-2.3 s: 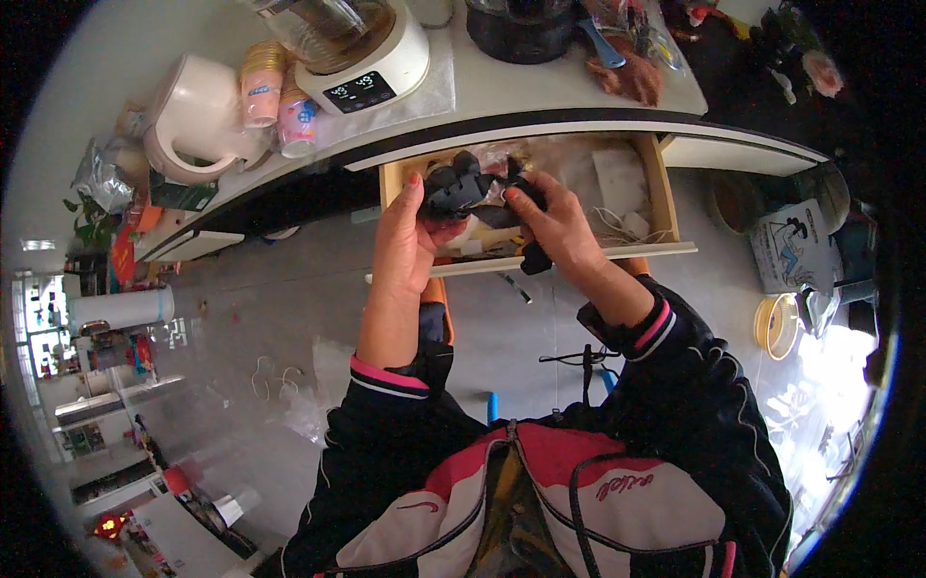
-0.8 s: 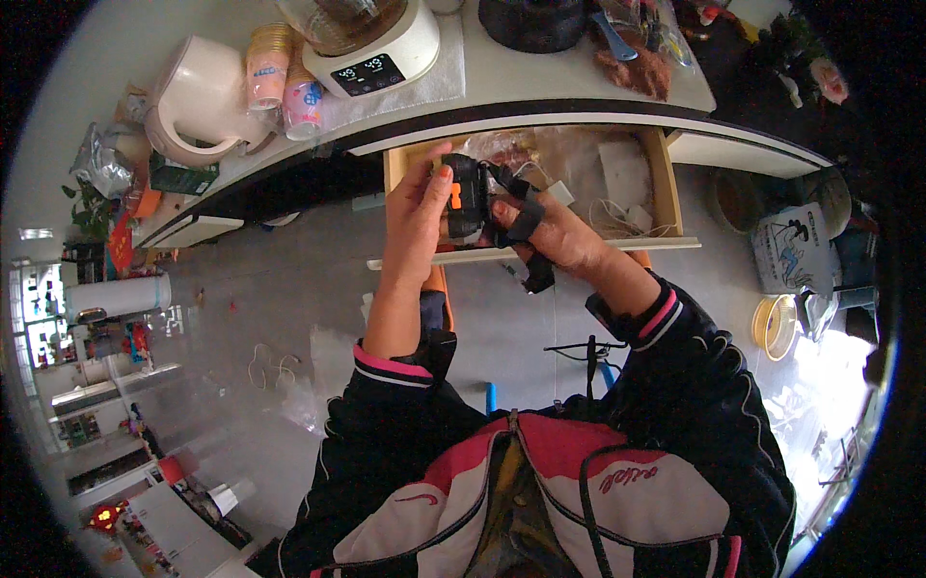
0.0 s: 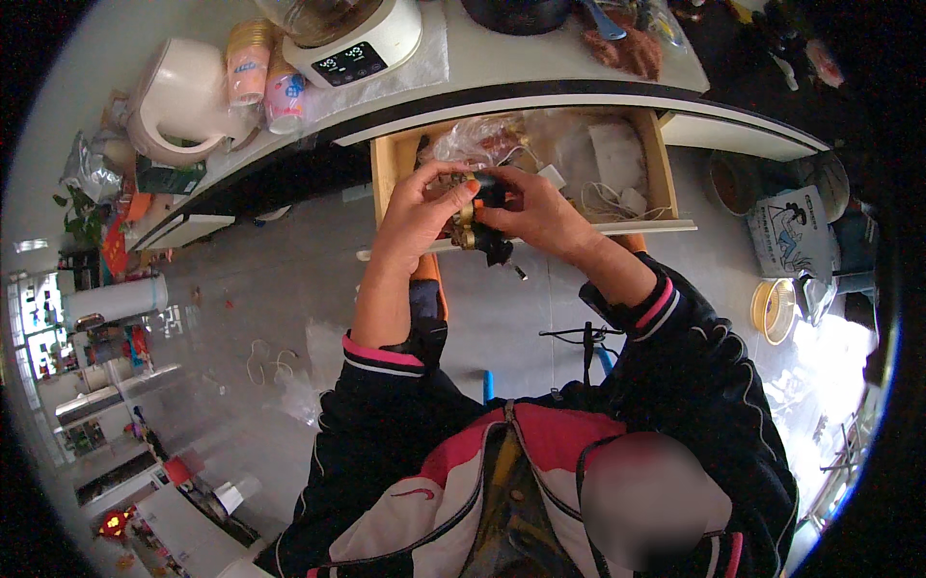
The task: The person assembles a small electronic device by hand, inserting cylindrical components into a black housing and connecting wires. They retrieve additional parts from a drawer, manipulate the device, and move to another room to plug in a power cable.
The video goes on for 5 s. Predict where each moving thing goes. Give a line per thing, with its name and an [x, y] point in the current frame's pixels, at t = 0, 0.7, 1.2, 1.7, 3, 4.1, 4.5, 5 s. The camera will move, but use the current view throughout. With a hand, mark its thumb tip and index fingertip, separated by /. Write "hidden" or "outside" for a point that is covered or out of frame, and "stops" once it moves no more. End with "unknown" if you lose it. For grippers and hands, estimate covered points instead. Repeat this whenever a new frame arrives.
black and gold headlamp with strap: [475, 211] [460, 205] [458, 201] [434, 176] [471, 165] [475, 157] [462, 159] [465, 162]
left hand: [476, 183]/[471, 175] [442, 165]/[451, 171] [441, 157]/[457, 175] [402, 164]/[426, 154] [415, 149]/[442, 168] [442, 149]/[446, 142] [417, 147]/[427, 145] [419, 154]/[429, 153]
right hand: [481, 213]/[478, 183] [480, 207]/[465, 185] [471, 227]/[468, 175] [495, 195]/[488, 175] [511, 139]/[485, 130] [513, 151]/[481, 161] [481, 175]/[474, 200] [476, 177]/[483, 151]

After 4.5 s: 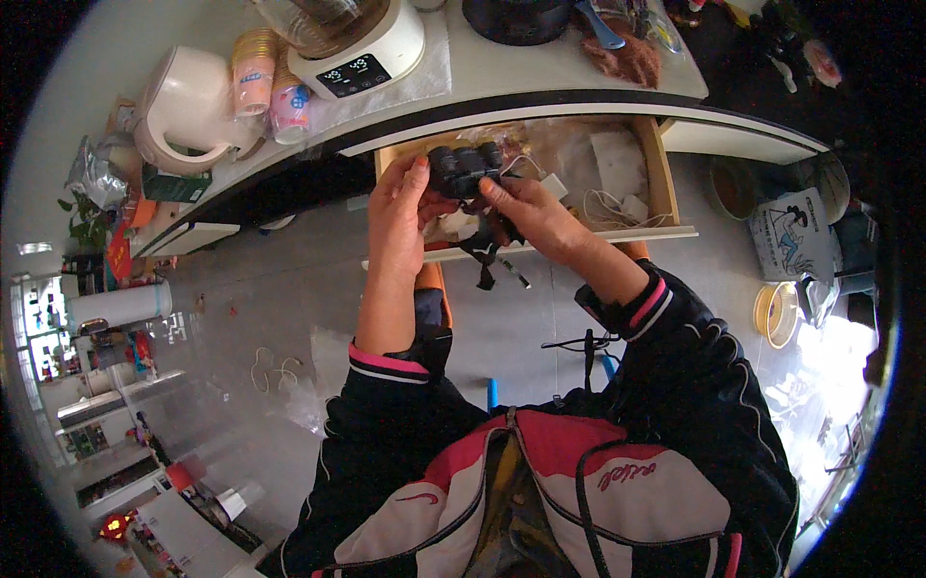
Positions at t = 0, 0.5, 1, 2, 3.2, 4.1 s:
black and gold headlamp with strap: [464, 171] [467, 173] [471, 173] [476, 193] [484, 196] [429, 192]
left hand: [421, 159]/[430, 157] [423, 166]/[432, 165] [425, 167]/[431, 164] [446, 170]/[456, 185] [458, 165]/[461, 195] [387, 152]/[422, 174]
right hand: [484, 186]/[477, 210] [478, 188]/[485, 162] [492, 176]/[488, 161] [503, 157]/[473, 208] [472, 210]/[480, 191] [471, 202]/[455, 188]

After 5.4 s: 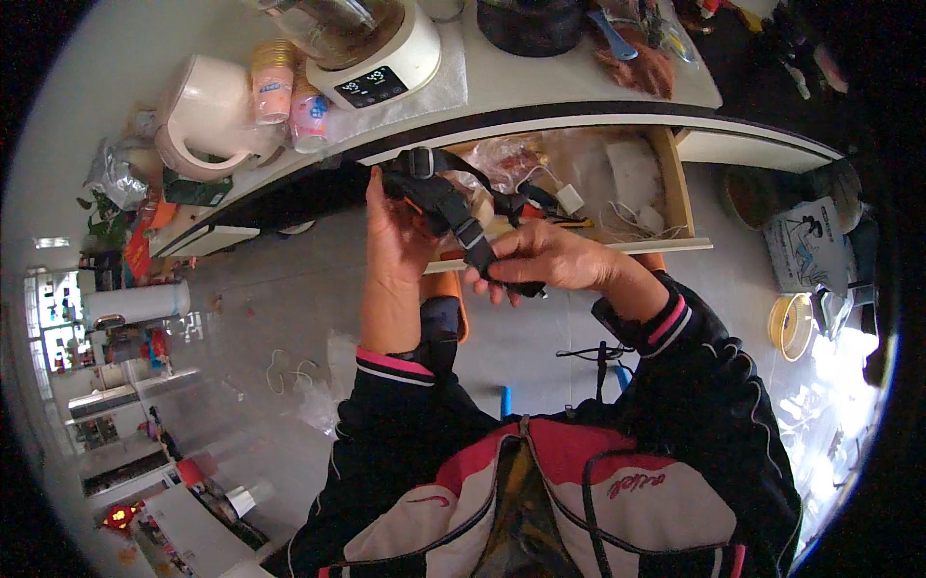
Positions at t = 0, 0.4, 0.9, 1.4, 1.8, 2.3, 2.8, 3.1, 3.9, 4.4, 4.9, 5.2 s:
black and gold headlamp with strap: [421, 195] [384, 200] [441, 178] [471, 182] [473, 176] [472, 182] [482, 176] [489, 177] [491, 173] [486, 179] [489, 182] [476, 180]
left hand: [367, 170]/[418, 162] [324, 181]/[368, 162] [419, 196]/[433, 150] [456, 192]/[460, 162] [446, 184]/[465, 164] [440, 184]/[468, 174] [491, 209]/[460, 149] [503, 218]/[470, 149] [505, 215]/[480, 154] [467, 185]/[474, 163] [476, 190]/[479, 169] [425, 184]/[451, 173]
right hand: [491, 277]/[475, 285] [513, 251]/[516, 212] [586, 141]/[585, 111] [488, 213]/[496, 171] [521, 177]/[511, 168] [532, 179]/[513, 167] [512, 198]/[498, 199] [517, 191]/[500, 188] [519, 203]/[496, 190] [525, 169]/[497, 171] [522, 176]/[498, 177] [488, 207]/[495, 163]

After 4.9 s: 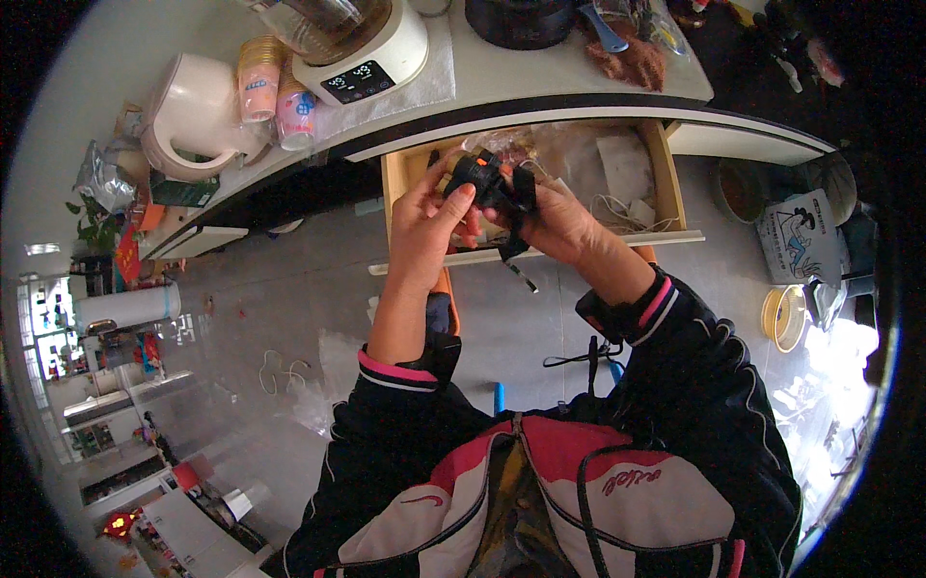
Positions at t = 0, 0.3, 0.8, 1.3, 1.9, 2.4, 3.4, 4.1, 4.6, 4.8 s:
black and gold headlamp with strap: [476, 176] [462, 175] [474, 177] [474, 180] [472, 179] [466, 174] [461, 159] [466, 155] [457, 160] [455, 160]
left hand: [462, 185]/[465, 163] [410, 180]/[437, 168] [424, 184]/[455, 173] [427, 197]/[452, 162] [424, 193]/[444, 157] [410, 186]/[446, 159] [460, 183]/[439, 147] [451, 173]/[444, 159] [436, 164]/[437, 167] [435, 169]/[430, 162]
right hand: [510, 170]/[485, 171] [476, 202]/[481, 157] [482, 194]/[494, 157] [484, 214]/[497, 153] [482, 217]/[489, 143] [489, 203]/[491, 151] [489, 190]/[482, 177] [494, 180]/[482, 176] [485, 181]/[473, 180] [483, 181]/[469, 185]

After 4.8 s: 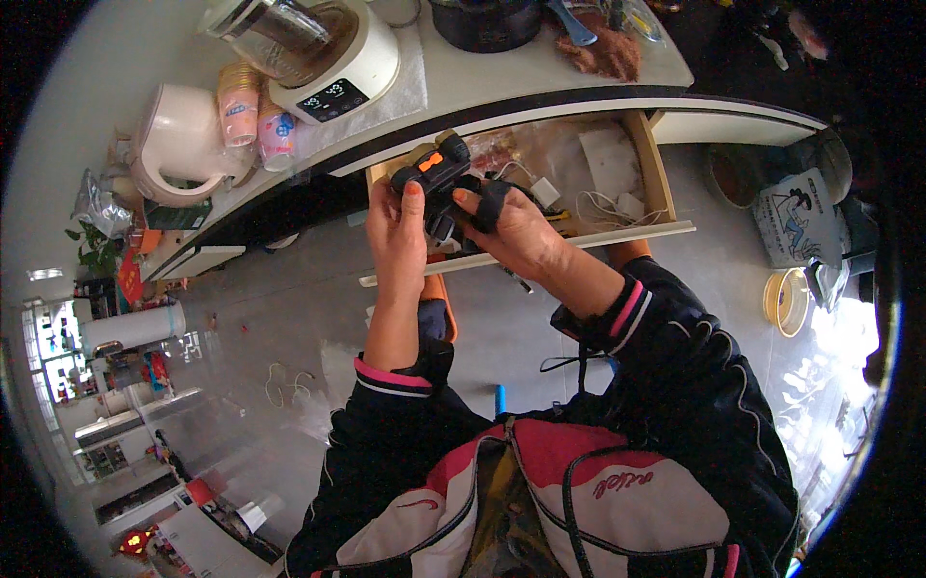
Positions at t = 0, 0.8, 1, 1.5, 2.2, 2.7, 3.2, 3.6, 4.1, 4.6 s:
black and gold headlamp with strap: [433, 169] [431, 176] [445, 175] [447, 188] [460, 188] stops
left hand: [411, 179]/[409, 172] [404, 186]/[410, 166] [425, 195]/[423, 164] [468, 215]/[421, 166] [477, 221]/[439, 167] [469, 222]/[431, 161] [478, 220]/[446, 158] [474, 218]/[443, 160] [477, 221]/[447, 161] [482, 214]/[445, 161]
right hand: [461, 188]/[449, 192] [461, 198]/[462, 144] [466, 194]/[468, 140] [471, 193]/[464, 154] [467, 200]/[466, 152] [467, 217]/[463, 154] [472, 217]/[478, 146] stops

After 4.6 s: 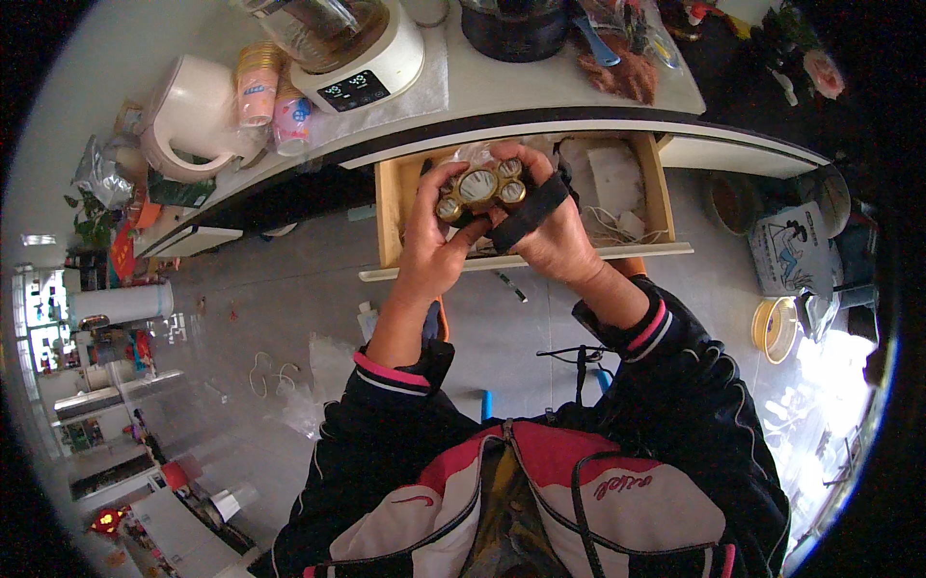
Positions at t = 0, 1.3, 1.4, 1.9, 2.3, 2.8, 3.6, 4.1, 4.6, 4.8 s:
black and gold headlamp with strap: [479, 191] [449, 179] [450, 180] [456, 179] [451, 180] [444, 187] [471, 186] [481, 182] [474, 177] [470, 177]
left hand: [493, 218]/[461, 164] [420, 186]/[433, 168] [423, 192]/[430, 173] [405, 178]/[441, 178] [400, 178]/[439, 179] [416, 175]/[427, 190] [443, 189]/[450, 174] [477, 215]/[460, 165] [462, 204]/[446, 161] [457, 205]/[444, 159]
right hand: [489, 216]/[498, 153] [493, 189]/[483, 157] [496, 186]/[484, 162] [504, 173]/[479, 188] [506, 171]/[477, 197] [501, 190]/[504, 181] [507, 171]/[497, 171] [508, 175]/[497, 176] [507, 172]/[490, 174] [510, 165]/[485, 176]

